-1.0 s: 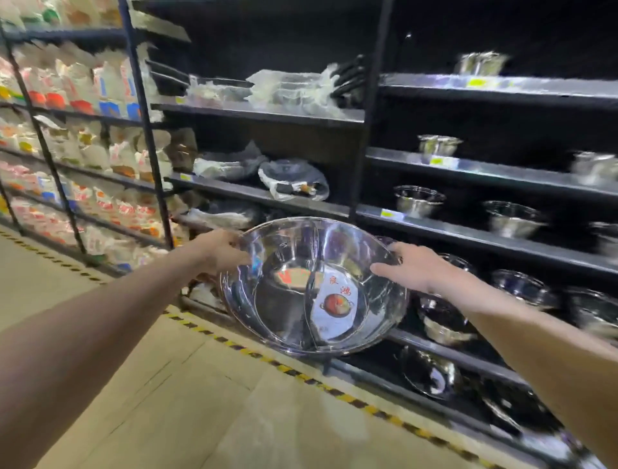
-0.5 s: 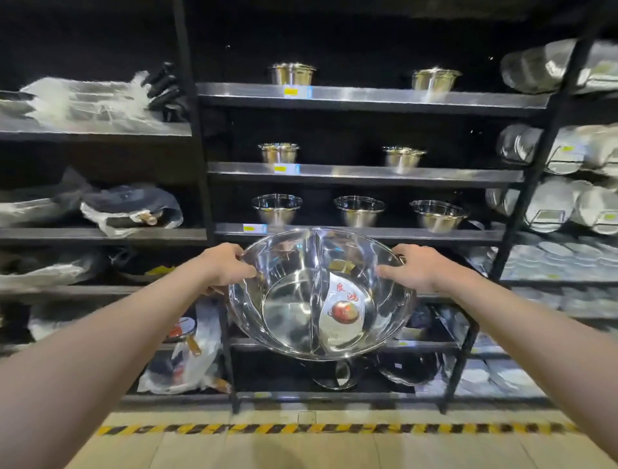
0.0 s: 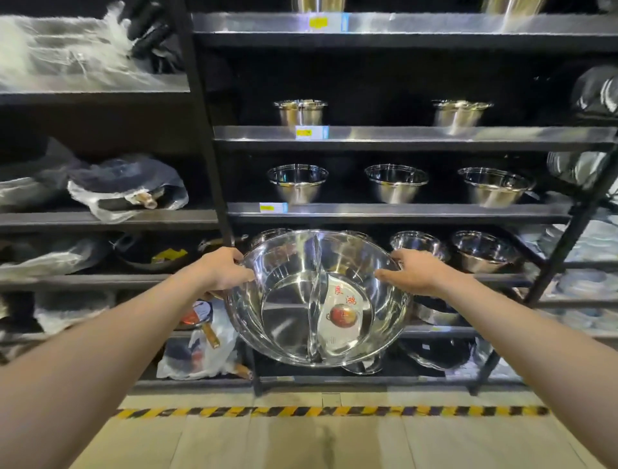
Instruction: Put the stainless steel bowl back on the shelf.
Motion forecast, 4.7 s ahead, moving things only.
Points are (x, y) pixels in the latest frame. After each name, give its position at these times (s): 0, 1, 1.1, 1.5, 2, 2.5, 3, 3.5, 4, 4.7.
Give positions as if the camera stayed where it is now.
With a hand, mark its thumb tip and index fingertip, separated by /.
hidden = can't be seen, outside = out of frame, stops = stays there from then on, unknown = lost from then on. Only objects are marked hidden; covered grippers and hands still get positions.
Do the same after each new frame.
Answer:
divided stainless steel pot with label: (317, 298) (304, 407) (302, 410) (296, 395) (299, 385) (298, 390) (298, 372) (291, 358) (288, 350) (284, 350)
divided stainless steel pot with label: (361, 366) (361, 366) (361, 366) (361, 366) (361, 366) (361, 366) (361, 366) (361, 366) (361, 366) (358, 351)
left hand: (255, 274)/(242, 255) (272, 380)/(264, 371) (272, 383)/(266, 377) (269, 380)/(265, 374) (272, 385)/(265, 374) (292, 423)/(285, 404) (289, 396)/(280, 394) (285, 384)/(275, 374) (285, 378)/(274, 370) (295, 395)/(296, 371)
right hand: (372, 273)/(392, 253) (333, 372)/(343, 361) (330, 378)/(338, 369) (317, 377)/(327, 368) (316, 373)/(328, 361) (316, 370)/(329, 356) (315, 383)/(325, 371) (301, 379)/(312, 372) (313, 374)/(318, 361) (352, 388)/(359, 367)

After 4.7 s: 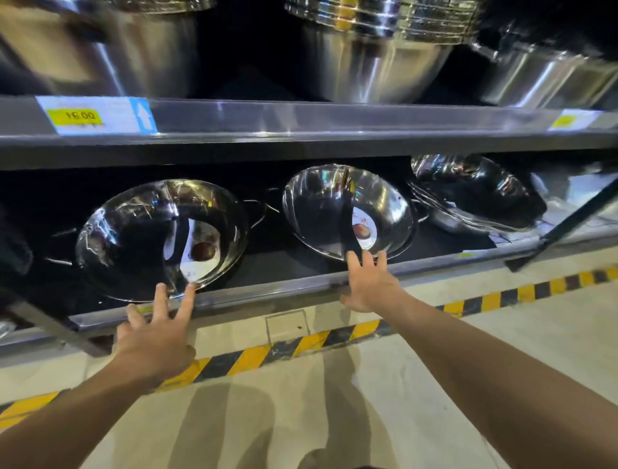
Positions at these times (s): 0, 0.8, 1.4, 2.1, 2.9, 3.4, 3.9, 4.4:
divided stainless steel pot with label: (349, 213) (345, 216) (342, 209) (345, 209) (355, 208) (367, 208) (449, 197) (449, 197)
left hand: (193, 341)/(189, 282) (190, 339)/(189, 280) (190, 338)/(185, 280) (193, 334)/(189, 279) (330, 294)/(338, 250) (360, 275)/(351, 245) (591, 67)/(581, 37) (558, 75)/(552, 56)
right hand: (342, 295)/(352, 249) (345, 268)/(339, 262) (334, 259)/(341, 253) (342, 273)/(359, 244) (395, 275)/(393, 241) (419, 263)/(411, 250) outside (604, 81)/(613, 66)

